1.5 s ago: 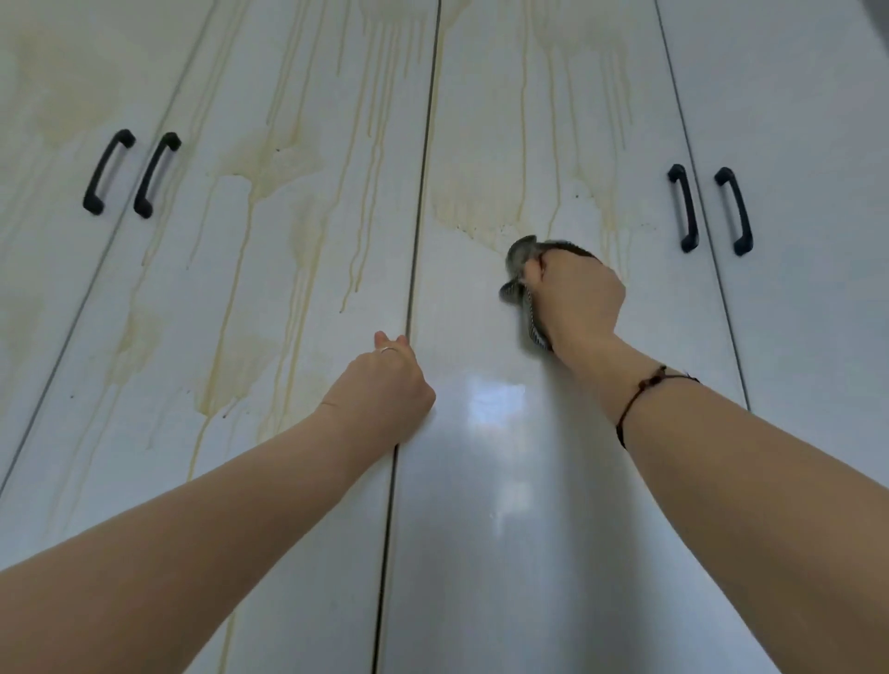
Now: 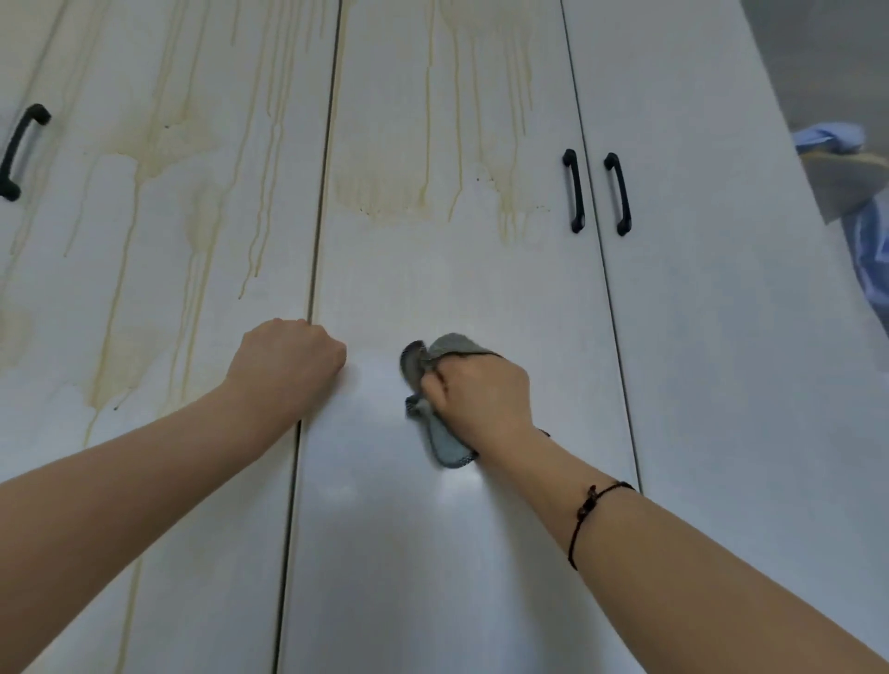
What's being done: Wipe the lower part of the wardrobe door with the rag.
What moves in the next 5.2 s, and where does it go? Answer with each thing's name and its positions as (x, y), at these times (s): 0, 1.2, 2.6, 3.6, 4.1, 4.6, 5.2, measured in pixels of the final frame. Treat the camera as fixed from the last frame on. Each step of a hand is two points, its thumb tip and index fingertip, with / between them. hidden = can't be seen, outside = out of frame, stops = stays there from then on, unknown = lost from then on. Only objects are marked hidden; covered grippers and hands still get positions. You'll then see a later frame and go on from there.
gray-green cleaning rag: (442, 393) (460, 379) (334, 154) (340, 92) (349, 94) (360, 261) (379, 282)
left hand: (274, 363)/(293, 369) (264, 178)/(292, 138) (284, 70)/(313, 86) (280, 72)/(313, 89) (297, 104)/(313, 87) (306, 110)/(307, 84) (315, 114)/(308, 86)
right hand: (440, 374)/(458, 392) (426, 348)/(428, 336) (338, 165)/(344, 134) (354, 86)/(350, 65) (356, 83)/(360, 72) (361, 290)/(371, 229) (355, 294)/(407, 258)

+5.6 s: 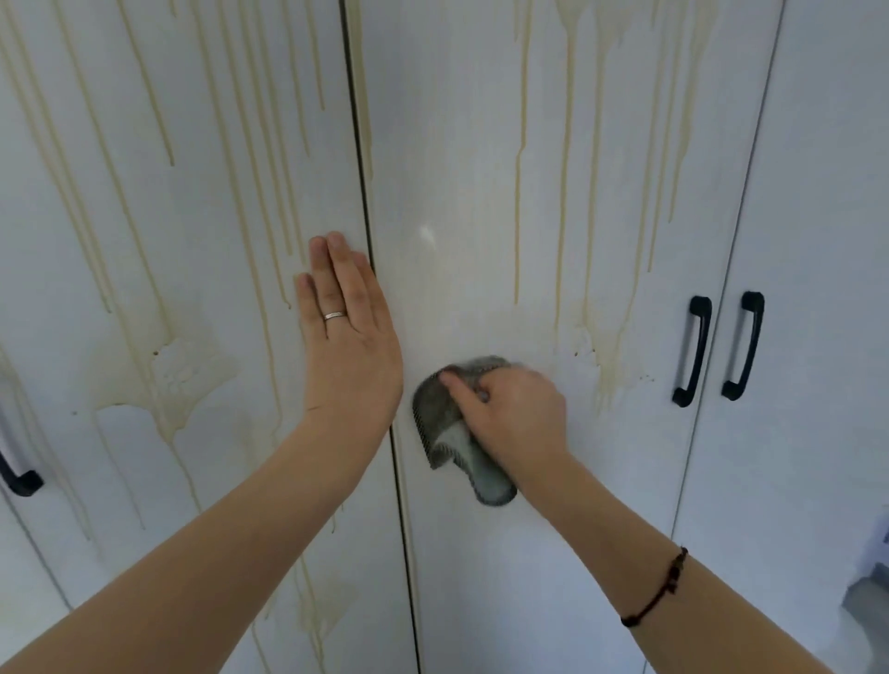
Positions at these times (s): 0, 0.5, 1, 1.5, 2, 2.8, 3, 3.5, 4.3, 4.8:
gray-green cleaning rag: (461, 424) (462, 380) (547, 370) (540, 395) (602, 416) (573, 478) (636, 399) (604, 416) (588, 340) (672, 233)
right hand: (442, 372)/(494, 416) (459, 329)/(493, 379) (552, 316)/(585, 365) (545, 329)/(568, 380) (615, 372)/(629, 423) (561, 467)/(578, 503) (632, 373)/(639, 417) (604, 402)/(613, 432) (574, 315)/(584, 337) (674, 202)/(687, 255)

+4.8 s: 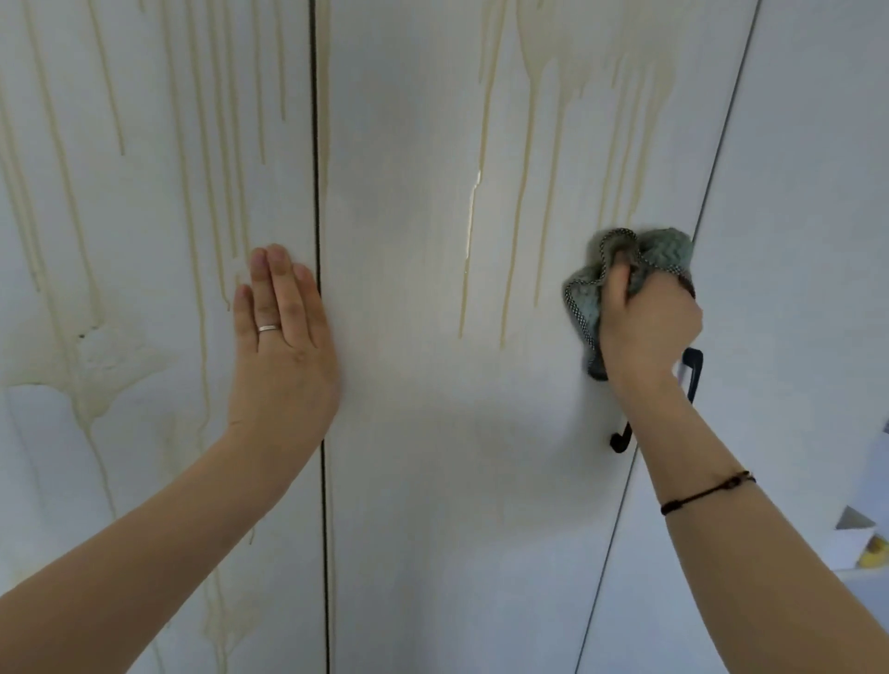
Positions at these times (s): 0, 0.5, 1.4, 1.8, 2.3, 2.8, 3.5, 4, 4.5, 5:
gray-green cleaning rag: (618, 282) (628, 404) (631, 452) (657, 263) (615, 270) (541, 290) (433, 331) (348, 217) (333, 79) (321, 25)
left hand: (286, 327)/(263, 269) (277, 328)/(260, 274) (283, 334)/(264, 276) (284, 331)/(261, 273) (285, 335)/(262, 277) (292, 337)/(266, 276) (290, 340)/(269, 275) (261, 338)/(285, 276) (222, 239)/(253, 154) (273, 223)/(301, 225)
right hand: (622, 253)/(630, 306) (623, 379)/(621, 406) (621, 411)/(648, 449) (646, 269)/(639, 289) (597, 240)/(624, 289) (530, 240)/(565, 298) (407, 276)/(454, 318) (339, 150)/(383, 207) (299, 11)/(376, 72) outside/(352, 45)

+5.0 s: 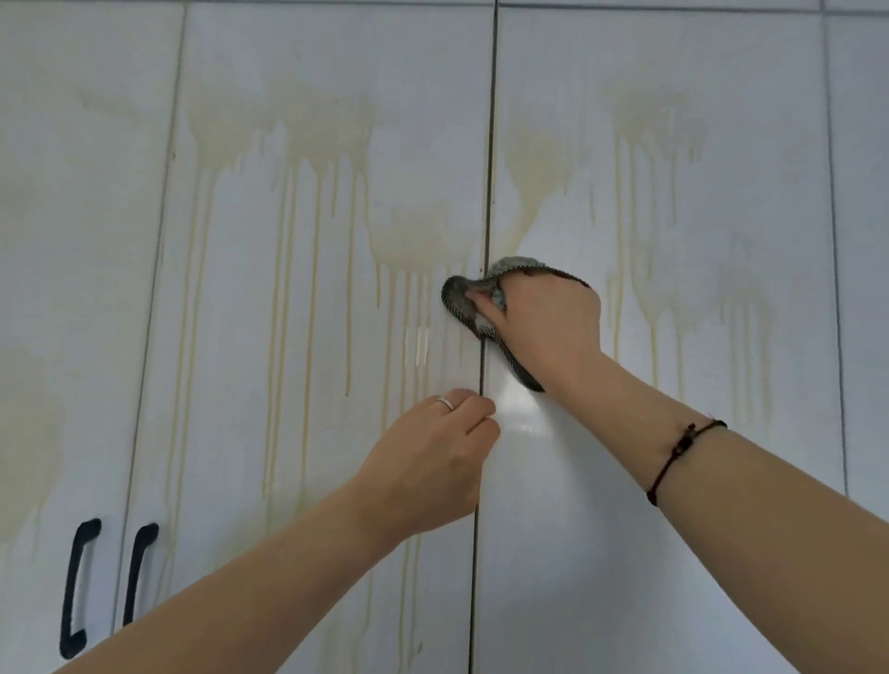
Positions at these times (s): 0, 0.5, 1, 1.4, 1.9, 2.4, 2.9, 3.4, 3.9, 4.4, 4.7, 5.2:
gray-green cleaning rag: (493, 306) (487, 323) (512, 363) (542, 490) (630, 392) (699, 408) (744, 409) (747, 440) (720, 454) (727, 336) (738, 400) (661, 409)
left hand: (456, 448)/(475, 446) (432, 364)/(447, 327) (454, 376)/(459, 364) (469, 343)/(465, 278) (475, 342)/(461, 280) (481, 344)/(462, 278) (469, 348)/(461, 278) (470, 349)/(459, 278) (471, 355)/(463, 279) stops
right hand: (471, 287)/(514, 315) (455, 322)/(488, 334) (482, 358)/(492, 375) (516, 450)/(542, 464) (615, 367)/(632, 392) (682, 388)/(722, 420) (715, 400)/(746, 417) (713, 436)/(782, 456) (701, 449)/(753, 471) (712, 305)/(740, 338) (709, 388)/(743, 404) (646, 395)/(688, 417)

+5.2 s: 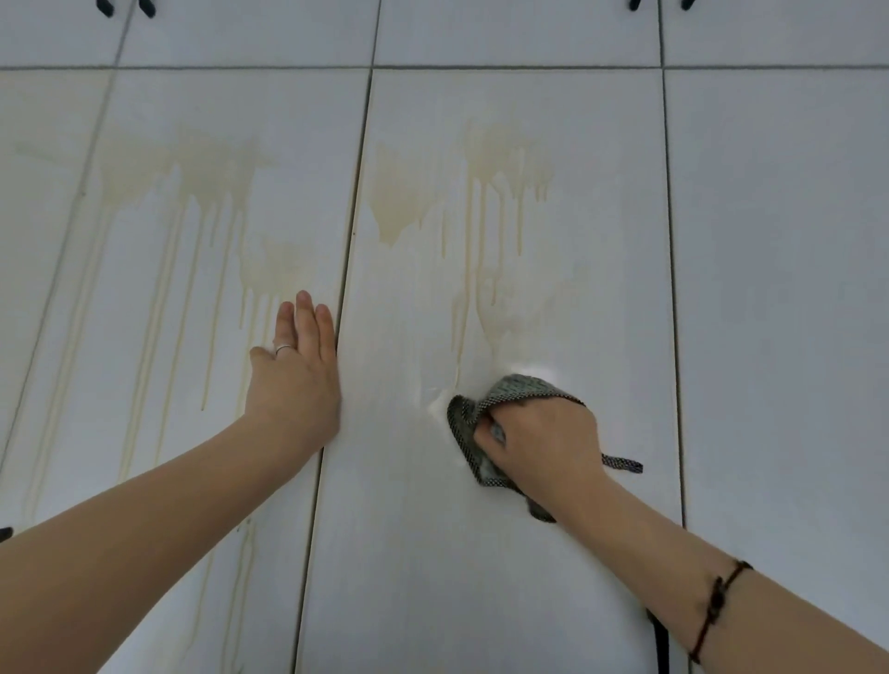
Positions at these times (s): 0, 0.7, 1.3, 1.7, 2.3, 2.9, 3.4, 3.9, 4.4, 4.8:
gray-green cleaning rag: (500, 428) (473, 365) (578, 265) (544, 471) (489, 331) (373, 198) (360, 161) (391, 303) (374, 166) (369, 93)
left hand: (323, 372)/(311, 301) (323, 372)/(311, 302) (319, 374)/(305, 300) (316, 373)/(307, 298) (312, 364)/(300, 299) (304, 289)/(325, 240) (319, 305)/(316, 254) (289, 270)/(324, 260) (339, 235)/(336, 177) (340, 243)/(346, 179)
right hand: (492, 415)/(519, 436) (468, 353)/(488, 371) (578, 244)/(589, 269) (534, 457)/(556, 487) (491, 306)/(508, 325) (367, 183)/(381, 198) (372, 147)/(375, 161) (384, 295)/(411, 301) (373, 142)/(391, 162) (394, 89)/(386, 92)

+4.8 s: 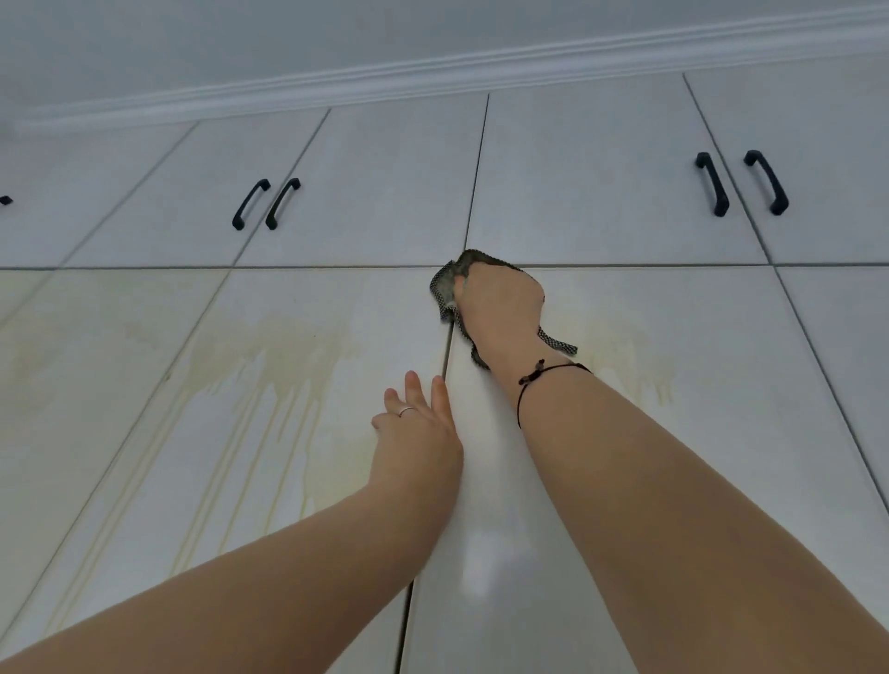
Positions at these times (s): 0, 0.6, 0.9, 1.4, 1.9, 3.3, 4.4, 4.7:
gray-green cleaning rag: (458, 289) (559, 302) (750, 312) (518, 417) (725, 346) (758, 277) (450, 355) (467, 442)
left hand: (419, 442)/(433, 372) (411, 451)/(429, 375) (410, 448)/(430, 376) (417, 455)/(430, 374) (405, 468)/(428, 381) (444, 466)/(431, 372) (368, 477)/(423, 388) (368, 456)/(414, 399)
right hand: (483, 285)/(475, 288) (579, 314)/(573, 316) (762, 337)/(763, 339) (529, 411)/(534, 417) (721, 357)/(703, 365) (781, 282)/(769, 293) (446, 368)/(442, 372) (445, 448)/(451, 462)

